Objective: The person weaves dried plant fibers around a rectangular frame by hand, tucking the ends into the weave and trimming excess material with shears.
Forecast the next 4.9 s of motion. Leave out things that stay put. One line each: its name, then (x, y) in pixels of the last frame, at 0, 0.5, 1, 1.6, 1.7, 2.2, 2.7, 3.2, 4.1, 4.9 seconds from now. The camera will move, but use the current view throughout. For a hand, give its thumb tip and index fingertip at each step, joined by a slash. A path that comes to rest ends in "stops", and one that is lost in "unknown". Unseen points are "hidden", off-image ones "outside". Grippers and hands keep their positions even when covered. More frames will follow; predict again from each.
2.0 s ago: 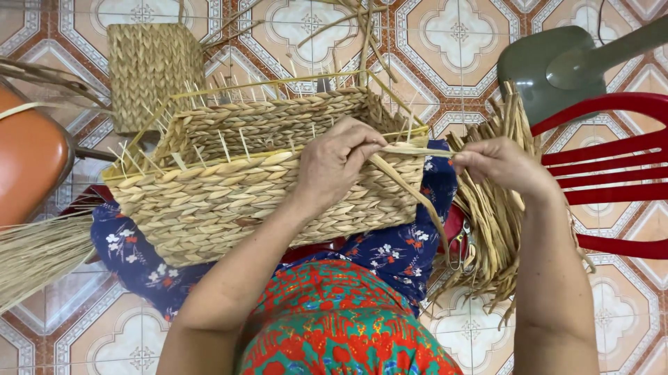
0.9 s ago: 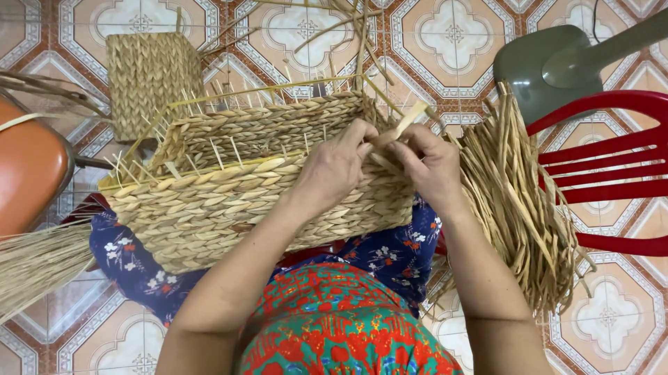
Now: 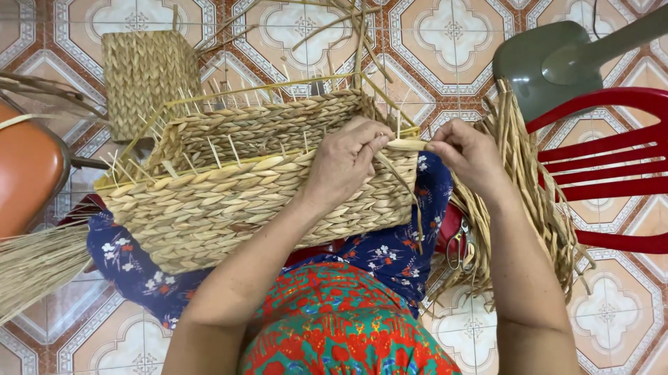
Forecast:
long pale dried fiber strand: (412, 145) (430, 145) (453, 113) (433, 163) (435, 160) (424, 155) (489, 153) (519, 216) (486, 180) (453, 190)
short dried fiber strand: (411, 194) (407, 171) (404, 138) (419, 139) (419, 136) hidden hidden hidden hidden hidden
left hand: (386, 139)/(391, 136) (390, 162)/(392, 130) (391, 149)/(387, 140) (405, 146)/(402, 138) (401, 138)/(400, 134) (397, 152)/(398, 112) (408, 160)/(411, 122) (393, 172)/(403, 161) (398, 169)/(402, 148) (400, 178)/(398, 160)
right hand: (431, 148)/(438, 145) (413, 187)/(419, 180) (408, 145)/(405, 118) (434, 137)/(437, 124) (431, 134)/(434, 128) (446, 144)/(445, 135) (545, 159)/(545, 148) (558, 204)/(542, 187) (425, 134)/(418, 127) (421, 120)/(418, 123)

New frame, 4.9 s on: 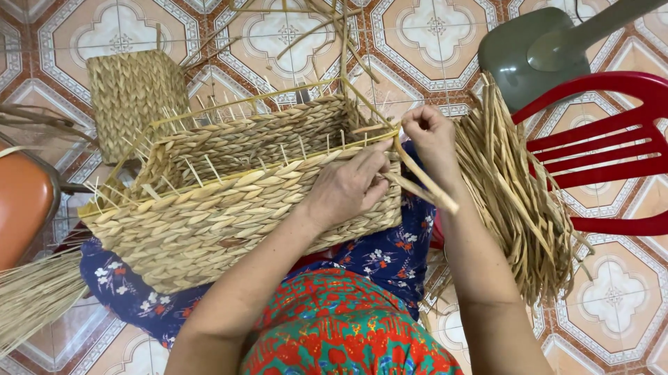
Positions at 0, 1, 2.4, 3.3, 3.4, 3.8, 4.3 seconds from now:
metal shears: (454, 243) (454, 243) (457, 232) (446, 171) (413, 157) (392, 144) (393, 147)
long pale dried fiber strand: (436, 192) (434, 110) (439, 101) stops
left hand: (384, 183)/(380, 166) (382, 164)/(374, 126) (192, 191)/(192, 184) (352, 126)/(349, 103) (372, 122)/(365, 101) (379, 120)/(370, 114) (377, 115)/(370, 109)
right hand: (405, 123)/(402, 126) (469, 87)/(476, 91) (452, 243)/(470, 235) (477, 190)/(478, 148) (460, 169)/(447, 127) (434, 164)/(420, 121) (430, 160)/(425, 125)

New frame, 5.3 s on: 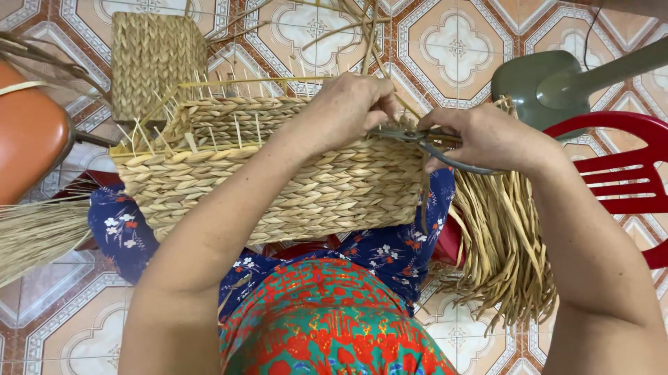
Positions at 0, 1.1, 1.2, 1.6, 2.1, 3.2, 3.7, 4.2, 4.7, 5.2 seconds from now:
large rectangular woven basket: (273, 165) (269, 165) (268, 165) (267, 167) (264, 170) (262, 174) (259, 179) (253, 187) stops
metal shears: (415, 136) (380, 137) (377, 139) (361, 140) (339, 138) (293, 146) (294, 140) (252, 153) (248, 155) (251, 150)
left hand: (386, 118)/(387, 113) (344, 126)/(339, 119) (339, 115)/(332, 113) (301, 134)/(290, 129) (297, 133)/(295, 127) (248, 128)/(245, 123) (176, 120)/(153, 96) (199, 148)/(189, 142) (179, 150)/(173, 147) (133, 112)/(129, 119)
right hand: (424, 173)/(425, 128) (394, 175)/(389, 128) (390, 175)/(385, 134) (375, 180)/(375, 126) (355, 170)/(348, 127) (310, 185)/(308, 138) (309, 185)/(311, 124) (267, 199)/(269, 139) (264, 185)/(259, 148) (268, 181)/(263, 139)

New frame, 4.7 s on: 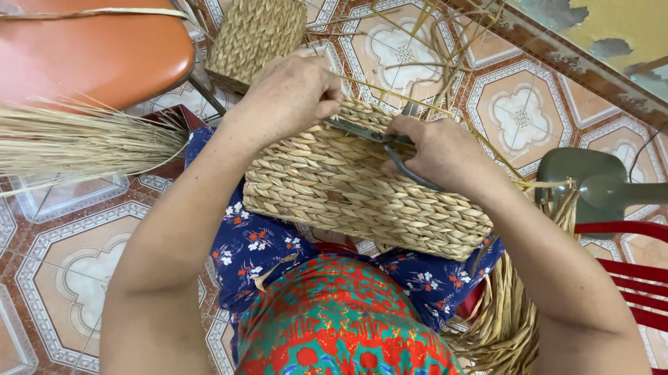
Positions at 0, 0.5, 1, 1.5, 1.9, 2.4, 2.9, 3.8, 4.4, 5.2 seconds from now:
large rectangular woven basket: (369, 167) (371, 166) (366, 171) (366, 170) (366, 170) (368, 164) (377, 160) (361, 145) (382, 166) (377, 163)
metal shears: (382, 139) (383, 136) (351, 123) (360, 115) (357, 114) (423, 119) (350, 137) (490, 117) (537, 239) (537, 268)
left hand: (332, 109)/(328, 103) (311, 61)/(303, 65) (321, 106)/(317, 97) (291, 51)/(276, 52) (290, 77)/(282, 81) (270, 98)/(270, 93) (269, 97)/(263, 89) (257, 80)/(255, 56) (267, 139)/(265, 124) (280, 167)/(267, 136)
right hand: (385, 170)/(392, 137) (385, 168)/(396, 132) (353, 166)/(364, 121) (358, 154)/(370, 118) (360, 157)/(368, 117) (407, 157)/(420, 121) (349, 174)/(368, 130) (461, 142)/(480, 118) (526, 247)/(528, 240) (526, 269)/(533, 262)

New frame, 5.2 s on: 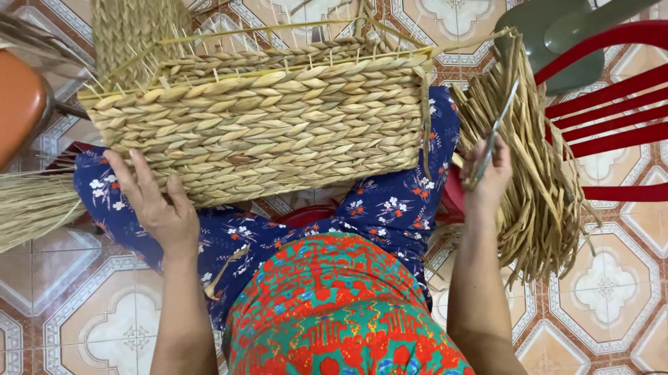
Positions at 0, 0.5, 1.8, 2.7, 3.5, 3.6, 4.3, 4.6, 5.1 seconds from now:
large rectangular woven basket: (261, 117) (267, 117) (275, 109) (267, 101) (274, 113) (273, 113) (269, 118) stops
metal shears: (493, 135) (523, 172) stops
long pale dried fiber strand: (472, 42) (472, 42) (472, 42) (472, 42) (472, 42) (472, 42) (472, 42) (472, 42) (512, 77)
left hand: (171, 171)/(133, 149) (146, 168)/(83, 150) (157, 103)/(151, 86) (132, 102)/(125, 63) (312, 84)/(288, 82) (309, 82)/(284, 82) (351, 75)/(346, 57) (353, 75)/(346, 53) (424, 60)/(431, 26)
right hand: (478, 142)/(484, 132) (500, 190)/(526, 177) (219, 166)/(191, 106) (263, 146)/(247, 98) (328, 136)/(332, 77) (323, 127)/(333, 73) (382, 107)/(383, 72) (387, 89)/(387, 70) (452, 67)/(457, 59)

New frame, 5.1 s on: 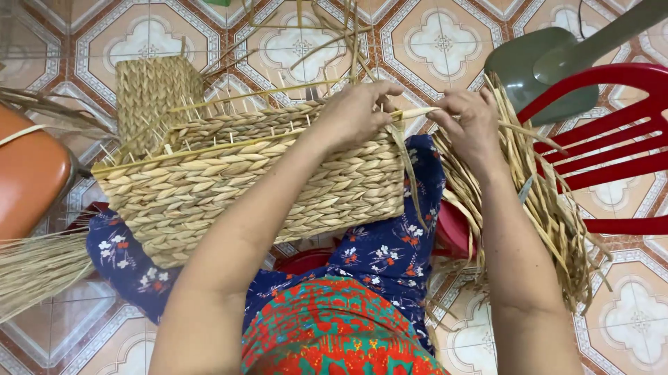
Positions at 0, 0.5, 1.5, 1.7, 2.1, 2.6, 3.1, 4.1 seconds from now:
large rectangular woven basket: (256, 177) (256, 179) (278, 191) (275, 209) (269, 220) (202, 261) (199, 257) (188, 267)
long pale dried fiber strand: (491, 120) (462, 107) (453, 88) (394, 206) (253, 374) outside outside (245, 323)
short dried fiber strand: (409, 175) (413, 134) (350, 85) (271, 158) (238, 276) (201, 274) (159, 271) (139, 300)
left hand: (396, 120)/(401, 88) (382, 111)/(398, 88) (329, 96)/(347, 58) (249, 161)/(247, 139) (116, 258)/(130, 244) (140, 291)/(116, 289) (120, 284)/(104, 282) (152, 299)/(143, 285)
right hand: (429, 117)/(433, 109) (419, 145)/(425, 139) (420, 122)/(423, 108) (420, 144)/(417, 142) (374, 235)/(384, 205) (332, 244)/(327, 235) (168, 285)/(147, 288) (209, 289)/(177, 284)

